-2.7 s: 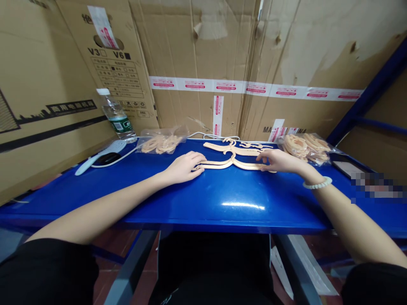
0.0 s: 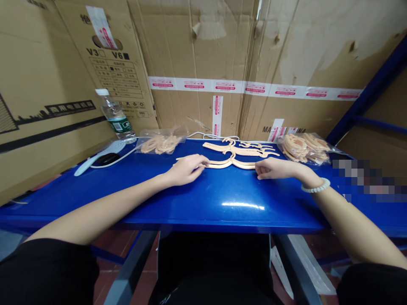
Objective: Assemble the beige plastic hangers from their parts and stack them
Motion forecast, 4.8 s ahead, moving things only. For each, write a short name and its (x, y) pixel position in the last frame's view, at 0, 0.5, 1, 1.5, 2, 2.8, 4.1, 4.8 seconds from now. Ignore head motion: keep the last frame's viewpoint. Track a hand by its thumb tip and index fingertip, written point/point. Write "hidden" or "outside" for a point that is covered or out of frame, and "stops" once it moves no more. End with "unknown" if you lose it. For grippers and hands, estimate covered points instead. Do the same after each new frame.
beige hanger end piece: hidden hidden hidden hidden hidden (263, 144) (211, 157) (192, 147)
left hand: (202, 167)/(208, 166) (194, 168)/(197, 159) (194, 166)/(196, 164) (198, 166)/(201, 164) (208, 180)/(210, 182) (213, 186)/(219, 188) (212, 183)/(221, 165) (204, 159)/(193, 151)
right hand: (258, 178)/(261, 177) (258, 179)/(261, 177) (259, 179)/(261, 178) (277, 164)/(277, 160) (274, 167)/(272, 164) (266, 148)/(258, 145) (230, 172)/(221, 161) (249, 154)/(247, 154)

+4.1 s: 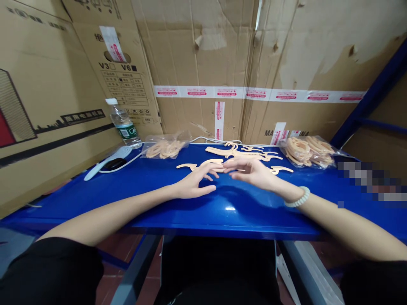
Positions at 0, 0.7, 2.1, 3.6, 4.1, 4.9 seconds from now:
beige plastic hanger: (233, 153) (234, 154) (236, 157) (234, 168) stops
beige hanger end piece: (213, 162) (196, 152) (193, 154) (185, 175) (183, 172) (186, 168)
left hand: (214, 187)/(223, 170) (207, 164)/(195, 156) (207, 162)/(201, 163) (221, 210)/(231, 203) (220, 204)/(228, 191) (218, 199)/(228, 193)
right hand: (231, 176)/(223, 166) (251, 158)/(250, 158) (258, 162)/(259, 159) (254, 171)/(257, 171) (255, 176)/(256, 178) (257, 177)/(260, 177)

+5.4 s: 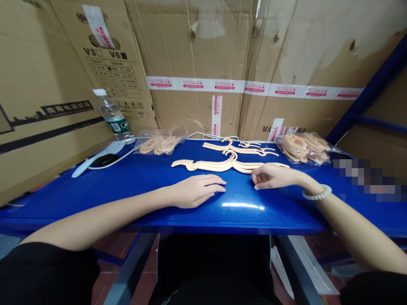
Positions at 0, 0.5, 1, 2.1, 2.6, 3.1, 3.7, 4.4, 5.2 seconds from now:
beige hanger end piece: hidden hidden hidden hidden hidden hidden (249, 143) (244, 143) (244, 136)
right hand: (254, 189)/(257, 186) (255, 182)/(258, 181) (256, 188)/(259, 187) (259, 192)/(260, 190) (260, 193)/(260, 190) (261, 194)/(260, 190) (258, 185)/(259, 182) (244, 144)/(246, 141) (245, 135)/(248, 137)

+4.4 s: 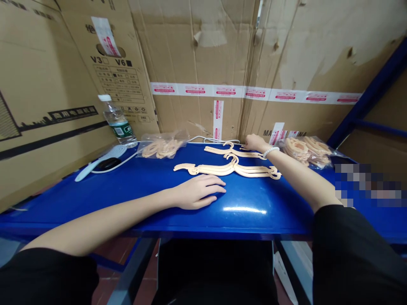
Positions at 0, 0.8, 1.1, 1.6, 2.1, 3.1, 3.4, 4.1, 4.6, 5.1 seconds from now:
beige plastic hanger: (232, 152) (232, 152) (232, 152) (232, 152) (233, 154) (236, 144) (240, 146) (236, 150) (231, 147) (243, 128)
beige hanger end piece: (245, 147) (245, 140) (236, 157) (221, 178) (199, 158) (184, 143) (187, 142) (192, 145) (181, 143) (182, 127)
left hand: (216, 198)/(226, 193) (215, 199)/(226, 194) (225, 200)/(235, 192) (227, 182)/(225, 182) (212, 159)/(207, 165) (199, 146)/(195, 147) (201, 149)/(194, 150) (201, 153)/(196, 153) (194, 153)/(191, 153) (206, 154)/(203, 156)
right hand: (245, 148)/(246, 145) (246, 139)/(249, 141) (239, 156)/(241, 148) (223, 186)/(227, 181) (244, 156)/(242, 158) (257, 152)/(259, 149) (259, 155)/(261, 152) (257, 157)/(258, 154) (251, 162)/(253, 159) (257, 152)/(258, 150)

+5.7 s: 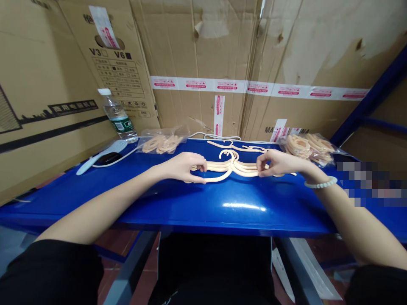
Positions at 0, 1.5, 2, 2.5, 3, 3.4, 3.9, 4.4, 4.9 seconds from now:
left hand: (206, 180)/(204, 174) (211, 181)/(221, 180) (216, 190)/(222, 191) stops
right hand: (259, 176)/(261, 174) (270, 165)/(271, 166) (267, 172)/(268, 173) (272, 168)/(273, 170) (270, 168)/(271, 170) (270, 166)/(271, 169) (269, 158)/(270, 162) (267, 151)/(262, 149) (272, 154)/(261, 150)

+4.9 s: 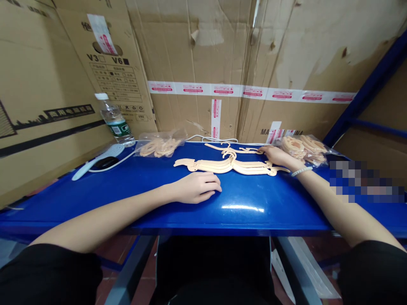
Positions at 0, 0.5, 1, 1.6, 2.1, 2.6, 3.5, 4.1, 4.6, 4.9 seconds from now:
beige plastic hanger: (230, 150) (230, 150) (230, 150) (230, 150) (230, 150) (232, 149) (240, 139) (240, 143) (234, 148) (233, 144)
beige hanger end piece: (251, 150) (252, 148) (243, 139) (219, 162) (207, 170) (187, 137) (183, 143) (187, 145) (182, 146) (177, 144)
left hand: (214, 191)/(220, 193) (214, 191)/(220, 193) (216, 169)/(223, 169) (207, 159)/(218, 170) (213, 170)/(213, 168) (200, 150)/(195, 148) (201, 146)/(195, 149) (202, 151)/(196, 153) (200, 153)/(194, 153) (197, 152)/(191, 152)
right hand: (268, 156)/(257, 151) (269, 155)/(257, 153) (258, 149)/(245, 142) (243, 168)/(232, 160) (250, 150)/(244, 149) (252, 152)/(253, 153) (261, 150)/(261, 148) (262, 149)/(263, 147) (258, 151)/(258, 151) (257, 153)/(256, 152)

